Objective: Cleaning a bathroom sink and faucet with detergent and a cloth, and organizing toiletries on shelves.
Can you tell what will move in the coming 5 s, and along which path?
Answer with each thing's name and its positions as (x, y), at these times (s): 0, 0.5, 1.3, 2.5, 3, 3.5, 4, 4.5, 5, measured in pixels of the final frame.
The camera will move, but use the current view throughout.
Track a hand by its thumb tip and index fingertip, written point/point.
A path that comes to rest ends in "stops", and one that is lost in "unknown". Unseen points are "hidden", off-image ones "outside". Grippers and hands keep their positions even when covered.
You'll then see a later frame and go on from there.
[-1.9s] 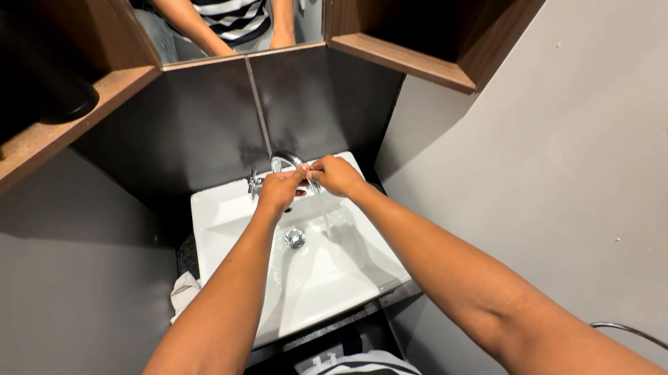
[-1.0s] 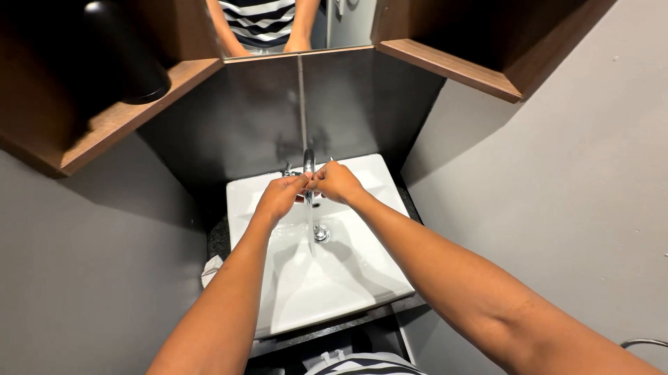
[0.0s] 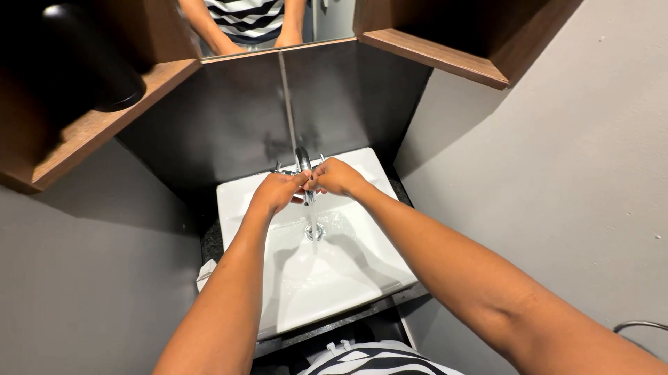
curved chrome faucet spout: (306, 169) (320, 160) (300, 169) (291, 163) (296, 162) (304, 163) (316, 158) hidden hidden
chrome cross tap handle: (277, 169) (277, 169) (277, 169) (272, 172) (271, 167) (278, 169) (291, 163) hidden hidden
left hand: (308, 171)/(309, 187) (329, 164)/(329, 179) (262, 173)/(253, 178) (276, 178)/(271, 176) (270, 179)/(267, 166) (271, 162)/(268, 154) (315, 11)/(331, 16) outside unknown
right hand: (307, 187)/(315, 189) (326, 177)/(333, 174) (294, 192)/(312, 194) (280, 196)/(298, 195) (294, 194)/(306, 193) (306, 192)/(321, 191) (329, 6)/(313, 12) outside unknown

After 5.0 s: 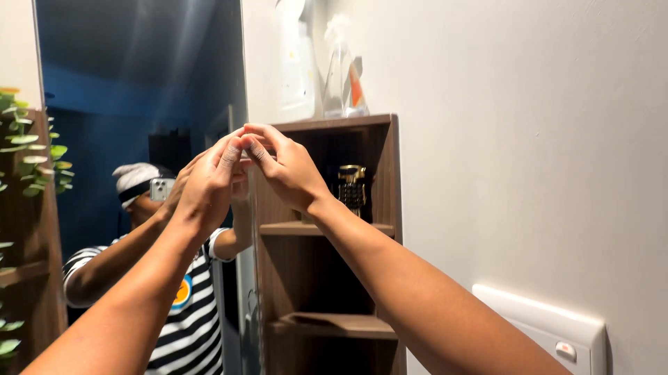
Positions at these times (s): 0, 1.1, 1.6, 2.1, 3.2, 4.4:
white detergent bottle with green cap: (296, 60) (296, 60) (296, 60) (287, 31) (207, 304) outside
left hand: (231, 144)/(245, 131) (270, 66)/(279, 63) (282, 57)/(251, 54) (311, 81)/(298, 80) (199, 239)/(188, 222) outside
right hand: (246, 143)/(244, 128) (276, 65)/(286, 43) (311, 48)/(332, 22) (291, 56)/(311, 32) (215, 344)/(217, 300) outside

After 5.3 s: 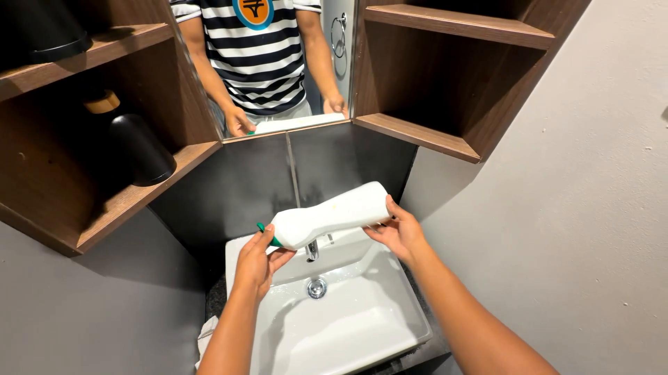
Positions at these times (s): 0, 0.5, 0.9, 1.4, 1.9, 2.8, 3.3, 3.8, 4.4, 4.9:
white detergent bottle with green cap: (329, 217) (344, 228) (323, 249) (318, 248) (331, 232) (403, 215) (443, 237) (431, 258) (421, 256) (421, 256)
left hand: (269, 225)/(281, 225) (303, 255)/(302, 257) (319, 279)/(306, 250) (312, 278)/(300, 252) (283, 254)/(281, 245) (403, 199)/(388, 172) (445, 234)/(463, 204) (424, 255)/(435, 227) (365, 206)/(368, 190) (240, 312)/(234, 301)
right hand: (391, 197)/(377, 202) (341, 225)/(345, 212) (315, 261)/(319, 235) (310, 258)/(315, 234) (336, 220)/(336, 217) (405, 219)/(419, 212) (438, 232)/(459, 227) (425, 258)/(443, 246) (352, 198)/(352, 181) (230, 308)/(227, 285)

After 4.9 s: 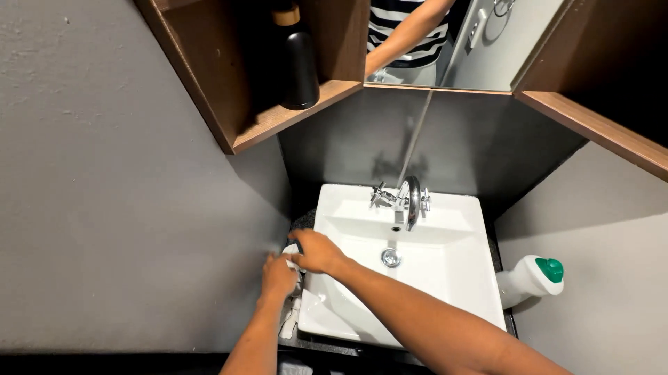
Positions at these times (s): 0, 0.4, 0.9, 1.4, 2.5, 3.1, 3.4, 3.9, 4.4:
chrome cross tap handle: (377, 195) (377, 195) (377, 195) (377, 195) (357, 188) (356, 188) (355, 189) (350, 193) (350, 193)
white cleaning cloth: (293, 292) (270, 281) (342, 220) (417, 256) (409, 229) (393, 228) (398, 243) (408, 234) (400, 236)
left hand: (293, 264)/(289, 252) (286, 303)/(265, 293) (304, 216)/(315, 222) (346, 203)/(331, 190) (355, 193)/(349, 203) (355, 192)/(349, 204) (356, 192)/(350, 202) (350, 199)/(348, 220) (358, 226)/(366, 232)
right hand: (292, 258)/(292, 236) (302, 274)/(300, 260) (309, 256)/(324, 217) (372, 242)/(381, 255) (371, 234)/(369, 224) (374, 246)/(380, 233) (374, 236)/(371, 246) (378, 230)/(375, 232) (367, 229)/(368, 227)

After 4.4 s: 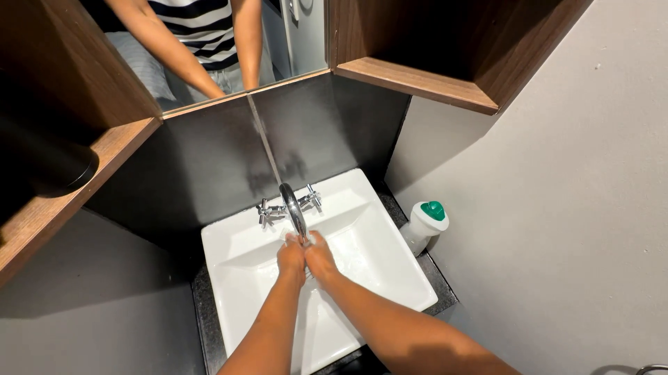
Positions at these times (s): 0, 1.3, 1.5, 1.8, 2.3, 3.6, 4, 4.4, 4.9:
white cleaning cloth: (307, 260) (303, 263) (309, 250) (313, 248) (315, 266) (309, 256) (303, 251) (311, 254) (312, 249)
left hand: (291, 236)/(303, 237) (287, 248)/(296, 256) (284, 241)/(306, 244) (302, 245)/(313, 246) (257, 219)/(256, 230) (287, 239)/(305, 241) (292, 258)/(306, 260) (294, 246)/(308, 264) (294, 250)/(310, 255)
right hand: (298, 239)/(300, 234) (308, 246)/(303, 248) (298, 250)/(300, 242) (308, 247)/(311, 247) (307, 257)/(309, 250) (299, 238)/(300, 227) (300, 233)/(297, 244) (315, 233)/(308, 240) (310, 242)/(305, 249)

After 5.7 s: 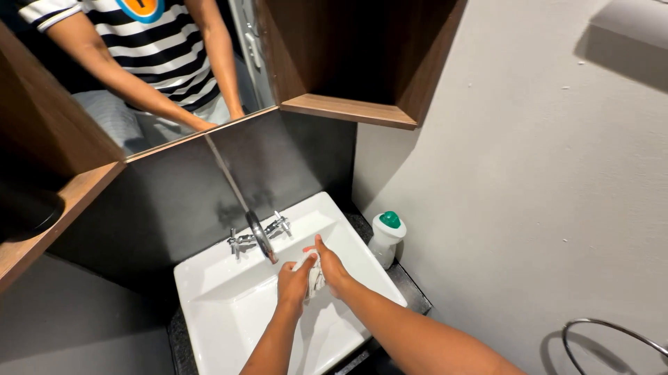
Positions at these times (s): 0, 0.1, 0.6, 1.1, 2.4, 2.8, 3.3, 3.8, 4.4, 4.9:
white detergent bottle with green cap: (385, 239) (385, 239) (379, 236) (372, 234) (283, 229) (279, 220) (310, 236) (291, 243) (302, 263) (341, 248)
white cleaning cloth: (313, 275) (318, 265) (356, 245) (366, 269) (297, 267) (291, 269) (276, 356) (231, 345) (210, 333) (223, 305)
left hand: (313, 254)/(306, 268) (319, 252)/(306, 257) (349, 218)/(347, 230) (375, 250)/(364, 217) (265, 226)/(261, 223) (236, 238)/(258, 236) (265, 298)/(272, 309) (242, 302)/(242, 298) (228, 282)/(225, 287) (229, 256)/(229, 268)
right hand: (320, 238)/(302, 252) (318, 236)/(312, 246) (371, 213)/(375, 192) (380, 236)/(379, 215) (325, 257)/(313, 228) (345, 191)/(329, 185) (322, 229)/(322, 217) (283, 250)/(289, 231) (295, 275)/(303, 254) (335, 256)/(345, 237)

